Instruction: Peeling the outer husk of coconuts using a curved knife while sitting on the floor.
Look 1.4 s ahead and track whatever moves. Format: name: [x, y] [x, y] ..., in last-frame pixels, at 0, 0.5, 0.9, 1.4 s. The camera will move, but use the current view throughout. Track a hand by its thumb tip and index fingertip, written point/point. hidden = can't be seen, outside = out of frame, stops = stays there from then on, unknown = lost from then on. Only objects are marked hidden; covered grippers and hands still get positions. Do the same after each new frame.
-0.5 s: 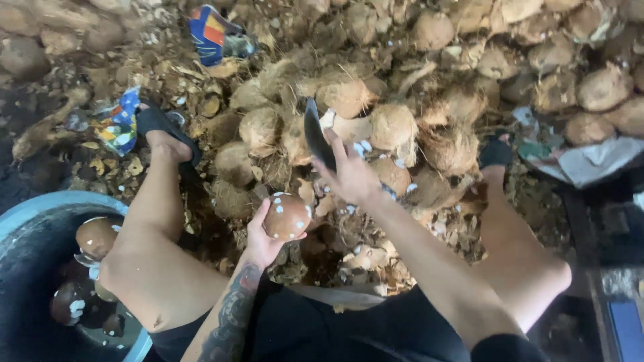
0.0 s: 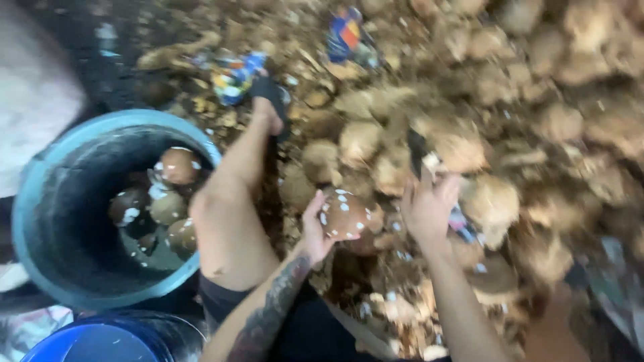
peeled brown coconut with white spots: [343, 215] [187, 131] [194, 184] [201, 187]
curved knife with dark blade: [429, 176] [450, 168] stops
left hand: [319, 186]/[339, 192] [96, 154]/[176, 119] [112, 178]/[172, 174] [148, 173]/[185, 181]
right hand: [401, 183]/[417, 168] [184, 170]/[183, 106] [204, 202]/[187, 172] [207, 192]/[205, 180]

